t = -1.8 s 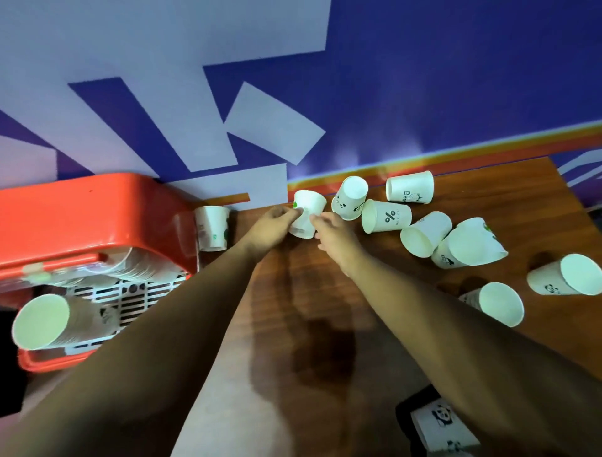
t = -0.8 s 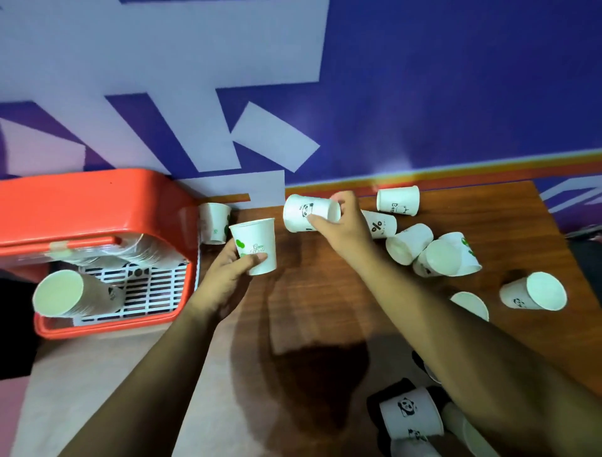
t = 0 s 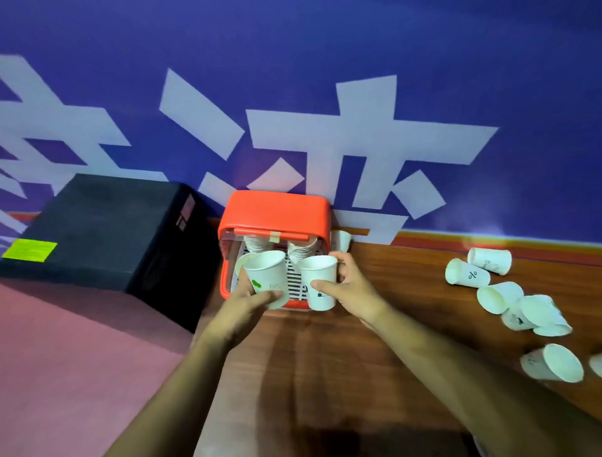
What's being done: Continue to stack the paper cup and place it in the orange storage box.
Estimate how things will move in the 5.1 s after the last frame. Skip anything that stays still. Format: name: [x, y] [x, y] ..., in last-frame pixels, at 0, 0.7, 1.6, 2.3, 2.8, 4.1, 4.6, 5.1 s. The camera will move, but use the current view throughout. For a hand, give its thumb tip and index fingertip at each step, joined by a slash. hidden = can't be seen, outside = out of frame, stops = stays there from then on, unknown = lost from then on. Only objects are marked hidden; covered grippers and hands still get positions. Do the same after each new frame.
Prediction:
white paper cup with green leaf print: [268, 278] [196, 264] [240, 253] [250, 267] stops
white paper cup with black lettering: [320, 281] [247, 260] hidden hidden hidden hidden hidden hidden
white paper cup with percent sign: hidden hidden hidden hidden hidden outside [453, 437] [395, 387]
white paper cup with panda print: [507, 439] [507, 439] [507, 439] [507, 439] [507, 439] [507, 439] [507, 439] [486, 416]
left hand: [285, 298]/[276, 264] [207, 280]/[199, 254] [232, 260]/[235, 238] [242, 276]/[241, 255] [240, 278]/[233, 261] outside unknown
right hand: [312, 286]/[325, 260] [237, 277]/[256, 248] [246, 268]/[249, 244] [252, 276]/[260, 258] [261, 276]/[276, 264] outside unknown

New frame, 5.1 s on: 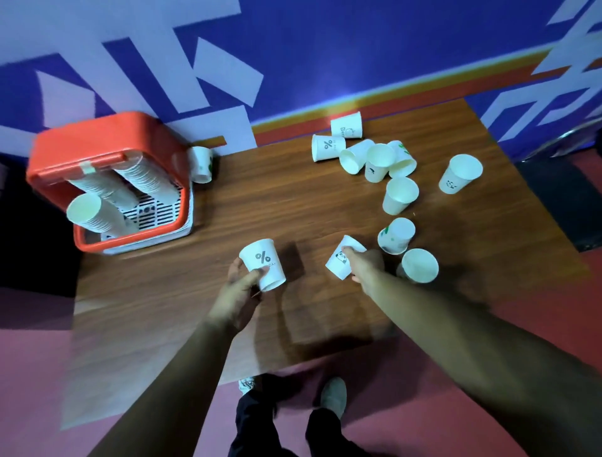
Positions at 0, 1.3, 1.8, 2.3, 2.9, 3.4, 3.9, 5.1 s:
white paper cup with percent sign: [263, 264] [151, 203] [149, 207] hidden hidden hidden hidden hidden
white paper cup with panda print: [345, 257] [167, 188] [141, 183] [150, 208] stops
white paper cup with green logo and text: [396, 236] [396, 236] [396, 236] [396, 236] [396, 236] [396, 236] [396, 236] [343, 224]
left hand: [269, 271]/[255, 257] [157, 220]/[143, 195] [137, 205]/[145, 203] [133, 203]/[150, 205] [139, 215]/[143, 207] [216, 220]/[214, 212] [385, 224]/[377, 226] [352, 230]/[342, 222]
right hand: [337, 250]/[343, 258] [166, 196]/[186, 173] [143, 203]/[152, 170] [155, 222]/[161, 195] [152, 216]/[165, 191] [271, 198]/[286, 177] [434, 229]/[440, 224] [408, 287]/[413, 243]

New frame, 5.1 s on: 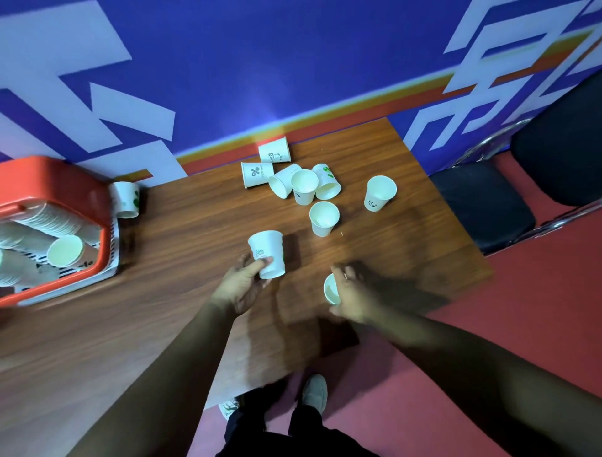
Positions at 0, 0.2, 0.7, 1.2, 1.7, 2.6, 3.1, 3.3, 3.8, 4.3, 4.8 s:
white paper cup with green logo and text: [268, 253] [242, 255] [42, 275] outside [4, 252] [40, 245] [54, 248] [68, 252] [74, 248] stops
white paper cup with round green logo: [334, 288] [313, 282] [116, 244] [42, 243] hidden hidden hidden hidden hidden hidden hidden
white paper cup with line drawing: [324, 218] [324, 218] [324, 218] [324, 218] [324, 218] [324, 218] [324, 218] [324, 218] [324, 218] [324, 218] [317, 230]
left hand: [271, 261]/[266, 251] [248, 265]/[238, 244] [33, 287]/[17, 258] outside [2, 270]/outside [21, 255]/[17, 237] [39, 260]/[36, 244] [55, 265]/[53, 247] [70, 267]/[70, 263] [218, 211]/[216, 210] [306, 208]/[308, 223]
right hand: [329, 311]/[334, 266] [308, 296]/[319, 261] [104, 259]/[113, 218] [18, 266]/[41, 225] [3, 233]/[6, 233] [33, 262]/[40, 228] [51, 263]/[56, 234] [59, 267]/[77, 241] [137, 240]/[155, 217] [283, 198]/[297, 182] [327, 220]/[327, 217]

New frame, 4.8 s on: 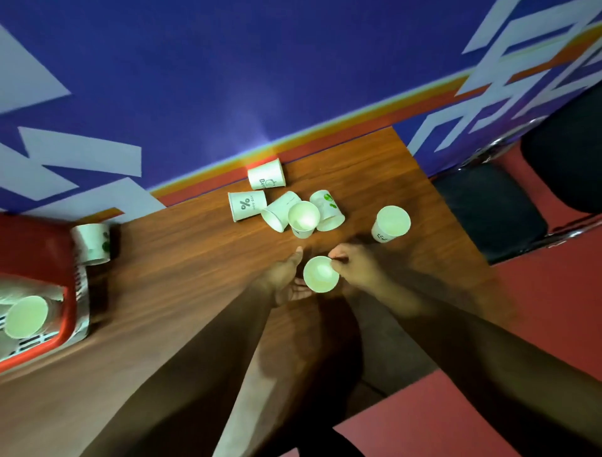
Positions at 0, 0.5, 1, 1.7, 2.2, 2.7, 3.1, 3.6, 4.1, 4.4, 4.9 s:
white paper cup with line drawing: [321, 274] [328, 257] [320, 251] [134, 288] outside outside outside outside stops
white paper cup with small black print: [390, 223] [390, 223] [384, 221] [236, 233] [32, 301] [47, 309] [51, 311] [33, 314] [23, 318] [17, 319] [17, 319]
left hand: [307, 251]/[309, 265] [333, 285]/[323, 242] [331, 264]/[320, 243] [154, 299]/[119, 264] outside outside outside outside outside outside [188, 269]/[178, 253]
right hand: [332, 264]/[331, 258] [344, 252]/[343, 248] [373, 238]/[402, 203] [217, 257]/[227, 216] outside [5, 353]/[18, 300] [13, 347]/[29, 300] outside/[21, 301] outside/[21, 303] [64, 320]/[89, 283] [260, 246]/[280, 223]

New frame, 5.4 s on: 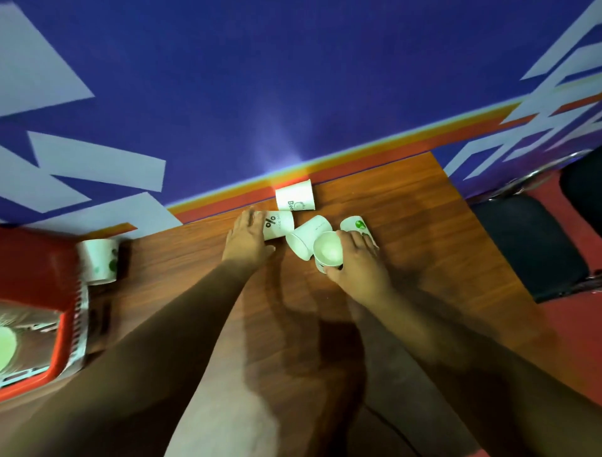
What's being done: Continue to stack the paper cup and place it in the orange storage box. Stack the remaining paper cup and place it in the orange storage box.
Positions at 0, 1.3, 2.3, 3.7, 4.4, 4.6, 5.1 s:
white paper cup with percent sign: [277, 224] outside hidden hidden hidden hidden hidden
white paper cup with dark emblem: [328, 251] [7, 314] outside outside stops
white paper cup with black cartoon logo: [307, 236] [307, 236] [307, 236] [295, 228] [222, 254] [113, 287] outside
white paper cup with green leaves: [357, 230] [357, 230] [357, 230] [335, 235] [285, 247] [217, 257] outside
left hand: [273, 249]/[260, 210] outside outside [281, 245]/[263, 224] [224, 272]/[201, 257] [109, 307]/[77, 282] outside
right hand: [323, 267]/[339, 235] outside outside [317, 245]/[343, 225] [278, 269]/[294, 238] [205, 286]/[227, 237] outside

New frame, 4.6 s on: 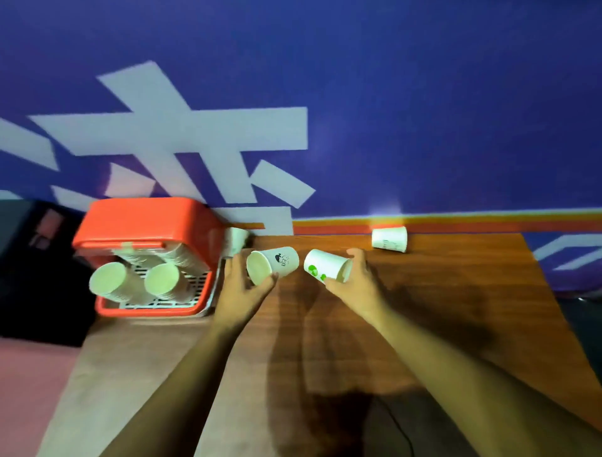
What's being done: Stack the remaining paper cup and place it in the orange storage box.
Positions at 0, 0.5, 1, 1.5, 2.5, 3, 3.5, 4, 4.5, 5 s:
white paper cup with black cartoon logo: [273, 264] [82, 289] [73, 276] [144, 274] [160, 279] [160, 279] [160, 279] [160, 279] [160, 279] hidden
white paper cup with green leaves: [327, 267] [170, 272] [149, 278] hidden hidden hidden hidden hidden hidden hidden
white paper cup with black lettering: [389, 238] [389, 238] [389, 238] [389, 238] [389, 238] [389, 238] [389, 238] [390, 238] [328, 248] [194, 285]
white paper cup with green dots: [235, 241] [235, 241] [235, 241] [235, 241] [235, 241] [235, 241] [245, 237] [310, 245] [281, 244] [150, 278]
left hand: [276, 275]/[258, 254] [84, 297]/[70, 280] [67, 285]/[60, 258] [149, 289]/[138, 257] [148, 306]/[147, 298] [239, 266]/[233, 256] [259, 248]/[245, 234] [315, 256]/[299, 239] [292, 254]/[268, 223] [144, 279]/[135, 262]
right hand: [325, 284]/[346, 255] [169, 290]/[190, 258] [139, 300]/[160, 258] [165, 285]/[169, 267] [182, 298]/[197, 283] [307, 271]/[321, 260] [349, 256]/[356, 248] [388, 240]/[406, 238] [337, 249]/[339, 246] [183, 270]/[191, 262]

